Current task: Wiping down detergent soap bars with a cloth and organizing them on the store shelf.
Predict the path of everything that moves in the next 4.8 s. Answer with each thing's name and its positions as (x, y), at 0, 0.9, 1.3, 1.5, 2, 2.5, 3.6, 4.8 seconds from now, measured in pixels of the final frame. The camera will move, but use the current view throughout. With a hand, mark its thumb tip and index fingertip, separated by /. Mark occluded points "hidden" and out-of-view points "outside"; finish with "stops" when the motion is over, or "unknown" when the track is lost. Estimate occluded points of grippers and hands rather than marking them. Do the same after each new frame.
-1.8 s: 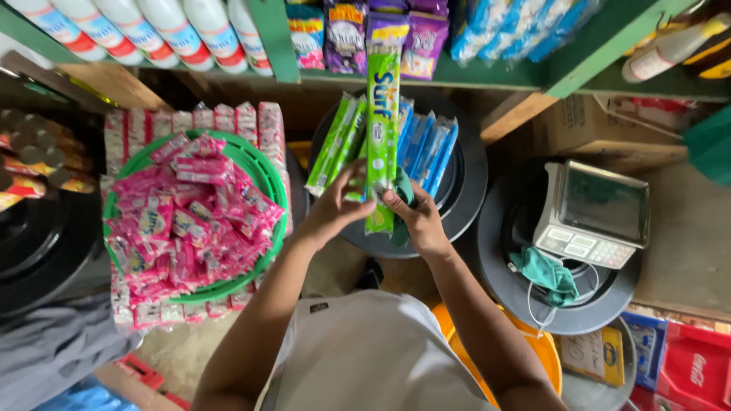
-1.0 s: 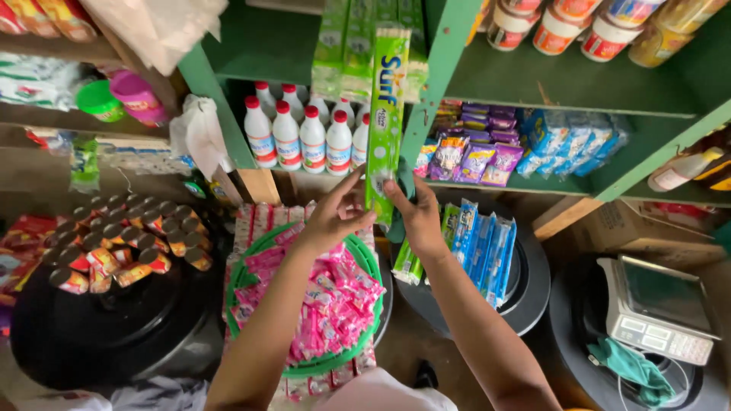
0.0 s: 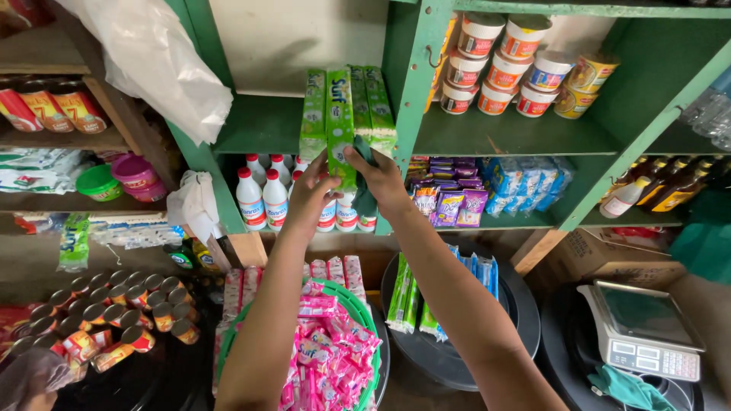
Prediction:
dark green cloth: (364, 183) (363, 158) (360, 150) (363, 188) (421, 324) (489, 324) (485, 270) (483, 270)
green Surf detergent bar: (339, 128) (339, 111) (339, 99) (336, 105) hidden hidden hidden hidden
green Surf detergent bar: (425, 247) (425, 247) (425, 247) (425, 247) (425, 247) (459, 238) (527, 227) (554, 217)
left hand: (335, 179)/(329, 149) (336, 146)/(328, 130) (338, 129)/(326, 113) (331, 136)/(309, 116) (368, 288)/(372, 276) (431, 320)/(417, 310) (469, 324)/(468, 318) (464, 286)/(475, 282)
right hand: (349, 151)/(345, 157) (350, 154)/(350, 159) (347, 140)/(355, 152) (349, 172)/(358, 181) (425, 317)/(418, 317) (489, 311)/(480, 314) (486, 261)/(478, 263) (482, 284)/(481, 261)

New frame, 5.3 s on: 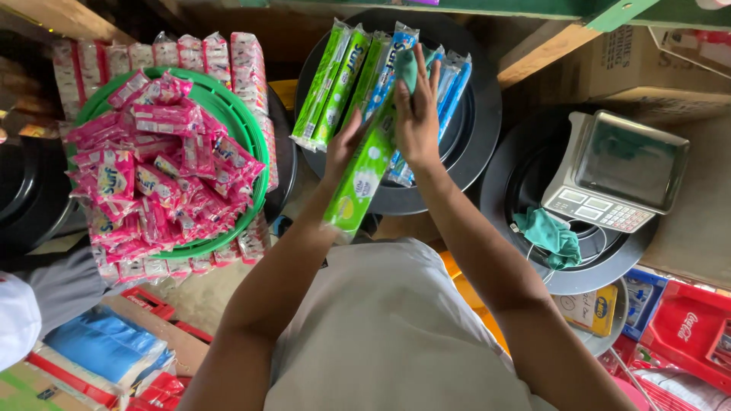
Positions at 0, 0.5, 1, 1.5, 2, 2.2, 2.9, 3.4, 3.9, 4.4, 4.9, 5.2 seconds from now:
dark green cloth: (407, 71) (370, 76) (311, 164) (315, 160) (378, 68) (309, 181) (436, 105) (409, 109) (361, 130) (340, 188) (376, 107) (320, 173)
green Surf detergent bar: (368, 160) (355, 132) (341, 100) (339, 95) (342, 141) (344, 114) (371, 171) (341, 156) (363, 141) (370, 122) (351, 146) (343, 123)
left hand: (353, 108)/(388, 96) (326, 92)/(367, 80) (296, 74)/(343, 52) (301, 71)/(352, 55) (300, 97)/(361, 84) (284, 97)/(347, 79) (361, 149)/(380, 126) (330, 119)/(366, 104) (338, 115)/(376, 97) (350, 101)/(386, 80) (347, 111)/(377, 101) (322, 109)/(366, 90)
right hand: (399, 87)/(402, 58) (364, 98)/(367, 55) (321, 194)/(297, 155) (309, 200)/(285, 157) (357, 98)/(362, 63) (309, 225)/(293, 182) (457, 90)/(426, 74) (433, 102)/(410, 88) (347, 157)/(337, 123) (323, 225)/(296, 185) (348, 132)/(347, 89) (317, 213)/(280, 179)

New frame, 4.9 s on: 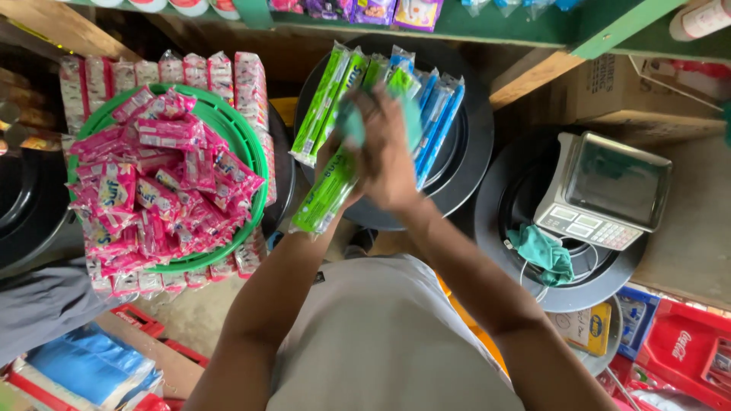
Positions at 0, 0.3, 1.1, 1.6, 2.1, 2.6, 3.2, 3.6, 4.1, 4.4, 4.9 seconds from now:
dark green cloth: (377, 118) (321, 179) (340, 177) (266, 204) (165, 144) outside outside outside (145, 19) (315, 151) (392, 173)
green Surf detergent bar: (352, 154) (345, 132) (288, 178) (196, 131) outside outside outside outside outside hidden hidden
left hand: (349, 122)/(378, 112) (324, 119)/(368, 101) (296, 144)/(281, 110) (211, 125)/(177, 61) (125, 200)/(51, 59) outside outside outside outside (140, 52)/(118, 20) (326, 134)/(309, 102)
right hand: (349, 140)/(349, 100) (316, 219)/(282, 184) (343, 136)/(330, 148) (238, 195)/(245, 193) (119, 128)/(128, 110) outside outside outside outside (332, 129)/(323, 133) (405, 160)/(394, 163)

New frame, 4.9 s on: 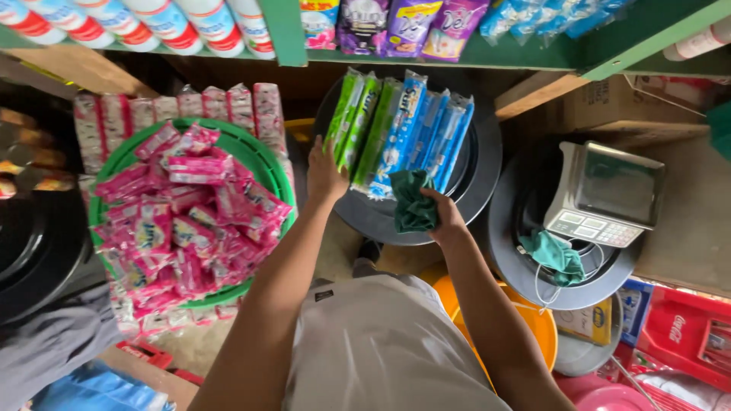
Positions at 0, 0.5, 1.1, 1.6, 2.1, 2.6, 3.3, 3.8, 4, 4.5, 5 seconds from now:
dark green cloth: (412, 201) (425, 195) (432, 145) (453, 155) (447, 184) (416, 175) (400, 198) (426, 120) (386, 205) (435, 113) (388, 167)
green Surf detergent bar: (342, 114) (350, 121) (391, 194) (401, 209) (404, 195) (394, 181) (397, 157) (388, 189) (381, 148) (392, 185) (384, 166)
left hand: (344, 166)/(327, 138) (344, 164)/(337, 140) (369, 212)/(382, 191) (399, 187)/(427, 171) (394, 177)/(410, 167) (354, 155)/(393, 141) (365, 155)/(399, 137) (365, 155)/(403, 144) (348, 155)/(377, 137) (347, 150)/(407, 139) (338, 148)/(381, 135)
right hand: (424, 188)/(413, 191) (434, 183)/(421, 186) (454, 128)/(430, 131) (471, 145)/(458, 136) (421, 198)/(425, 163) (403, 210)/(396, 174) (397, 227)/(389, 186) (410, 146)/(408, 115) (380, 239)/(366, 203) (414, 134)/(412, 103) (386, 195)/(370, 166)

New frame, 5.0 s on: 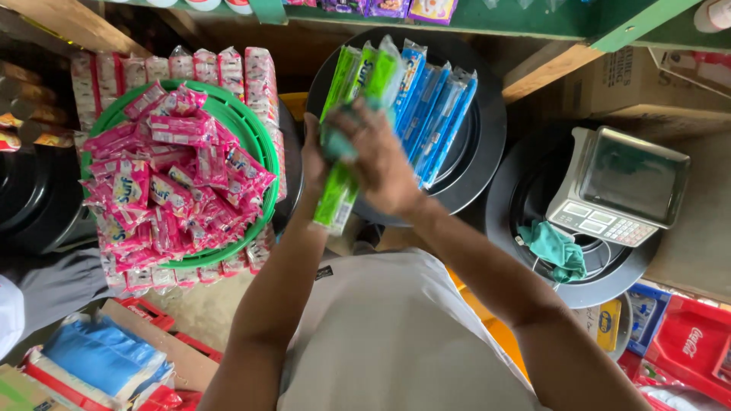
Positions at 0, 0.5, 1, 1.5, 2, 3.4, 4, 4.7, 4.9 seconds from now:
dark green cloth: (348, 134) (428, 101) (402, 128) (334, 198) (346, 187) (339, 182) (382, 97) (337, 128) (238, 153)
green Surf detergent bar: (355, 137) (381, 168) (369, 147) (364, 137) (366, 140) (359, 143) (327, 189) (267, 134) (189, 102)
left hand: (305, 114)/(354, 104) (384, 154)/(387, 112) (356, 136)/(364, 105) (341, 124)/(378, 106) (327, 148)/(362, 116) (338, 134)/(367, 113) (325, 154)/(359, 149) (224, 204)/(236, 168) (163, 192)/(186, 137)
right hand: (346, 163)/(329, 131) (445, 81)/(426, 79) (418, 120)/(398, 111) (330, 238)/(307, 213) (323, 229)/(300, 207) (318, 223)/(303, 193) (378, 102)/(382, 103) (357, 85)/(341, 82) (217, 149)/(221, 122)

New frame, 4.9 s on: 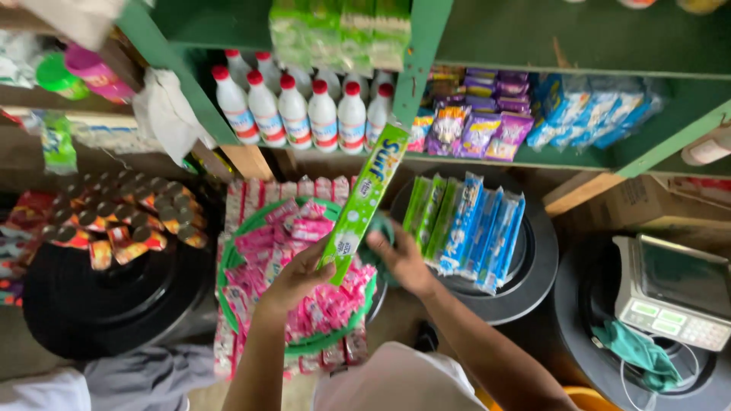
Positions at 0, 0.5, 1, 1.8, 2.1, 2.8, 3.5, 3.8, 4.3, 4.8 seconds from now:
dark green cloth: (380, 242) (341, 157) (420, 85) (430, 50) (432, 51) (426, 131) (465, 273) (474, 272) (487, 271) (482, 245)
green Surf detergent bar: (364, 205) (306, 45) outside outside outside outside hidden hidden hidden hidden
green Surf detergent bar: (431, 212) (431, 212) (431, 212) (431, 212) (431, 212) (431, 212) (431, 212) (431, 212) (434, 202) (461, 228)
left hand: (334, 268)/(341, 232) (303, 136)/(310, 90) (404, 55)/(380, 5) (420, 10)/outside (417, 20)/outside (413, 13)/outside (397, 241)/(399, 234) (412, 251)/(407, 234) (415, 243)/(411, 228) (437, 267)/(430, 253)
right hand: (371, 238)/(365, 222) (307, 182)/(336, 132) (400, 69)/(413, 58) (412, 32)/(421, 25) (414, 37)/(416, 35) (423, 102)/(422, 108) (481, 266)/(471, 261) (485, 267)/(473, 263) (496, 263)/(482, 263) (488, 238)/(477, 235)

